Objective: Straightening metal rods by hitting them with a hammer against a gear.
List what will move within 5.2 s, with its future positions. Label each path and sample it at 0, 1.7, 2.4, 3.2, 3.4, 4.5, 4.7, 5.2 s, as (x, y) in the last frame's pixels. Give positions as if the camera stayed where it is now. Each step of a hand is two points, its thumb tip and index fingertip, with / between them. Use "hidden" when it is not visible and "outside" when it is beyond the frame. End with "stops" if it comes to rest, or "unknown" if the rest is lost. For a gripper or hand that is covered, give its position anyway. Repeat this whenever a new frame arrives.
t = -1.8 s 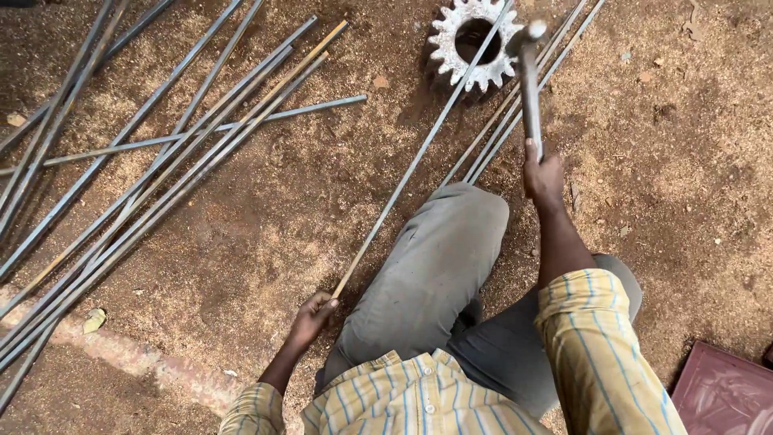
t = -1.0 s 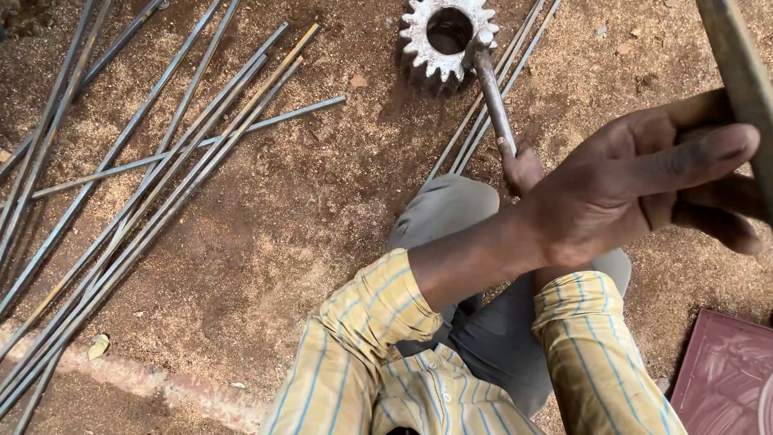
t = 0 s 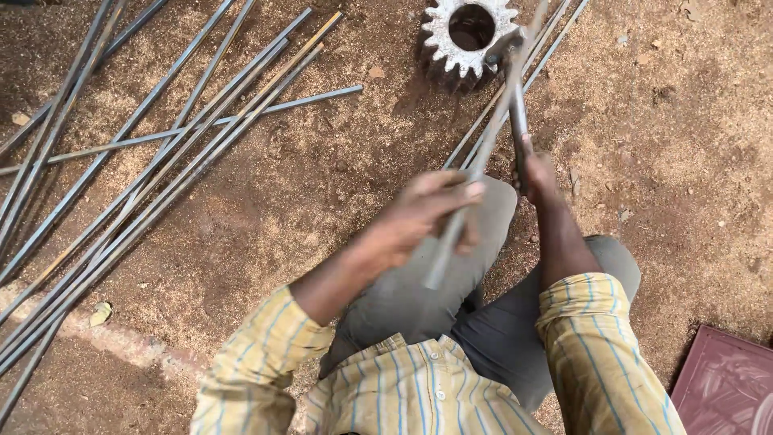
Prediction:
long metal rod: (502, 109) outside (701, 13) outside outside outside outside outside
metal-handled hammer: (517, 103) (518, 90) (513, 80) (521, 89) (526, 70) (499, 76) (500, 87) (496, 99)
left hand: (476, 187)/(481, 189) outside outside (486, 183)/(502, 192) (361, 193)/(366, 190) (377, 164)/(372, 164) (378, 160)/(373, 161) (369, 187)/(373, 194)
right hand: (528, 141)/(515, 162) (520, 141)/(524, 167) (514, 132)/(514, 159) (516, 124)/(515, 158) (524, 107)/(509, 136) (506, 121)/(498, 144) (505, 129)/(497, 150) (503, 135)/(495, 156)

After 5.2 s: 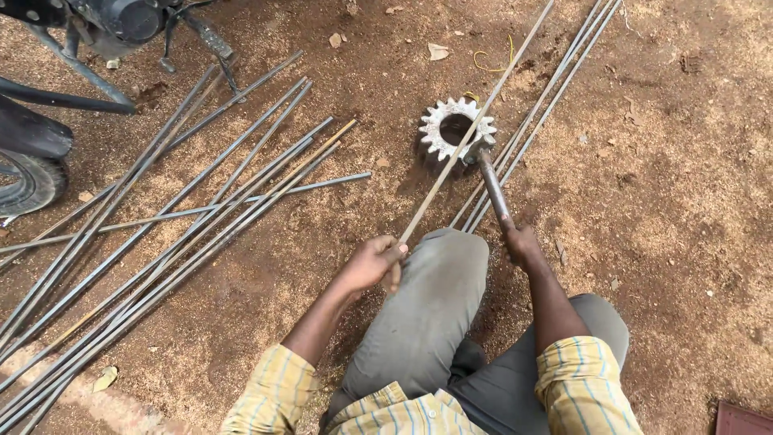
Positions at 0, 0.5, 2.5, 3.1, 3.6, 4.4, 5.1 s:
long metal rod: (479, 118) (560, 149) (605, 138) (668, 122) (670, 97) (434, 206) (432, 230)
metal-handled hammer: (493, 187) (490, 188) (622, 177) (549, 209) (544, 214) (546, 212) (563, 118)
left hand: (400, 246)/(403, 254) (555, 217)/(553, 243) (589, 178)/(585, 221) (686, 172)/(709, 203) (683, 168)/(717, 177) (350, 339)/(347, 342) (318, 401)/(313, 429)
right hand: (506, 221)/(502, 240) (572, 283)/(572, 283) unknown

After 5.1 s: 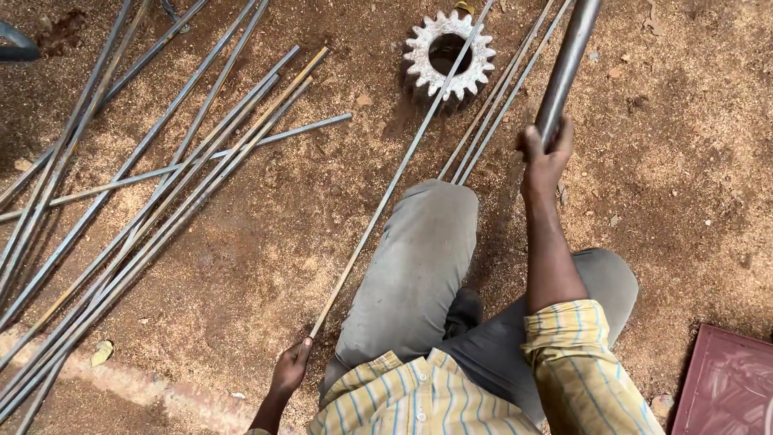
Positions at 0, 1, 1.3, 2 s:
long metal rod: (408, 157) (437, 39) outside outside
metal-handled hammer: (570, 54) (516, 78) (513, 122) (510, 139)
left hand: (307, 338)/(306, 362) (322, 287)/(324, 289) (331, 230)/(335, 250) (333, 219)/(328, 228)
right hand: (523, 126)/(538, 111) (502, 129)/(505, 132) (505, 137)/(492, 145) (483, 157)/(507, 139)

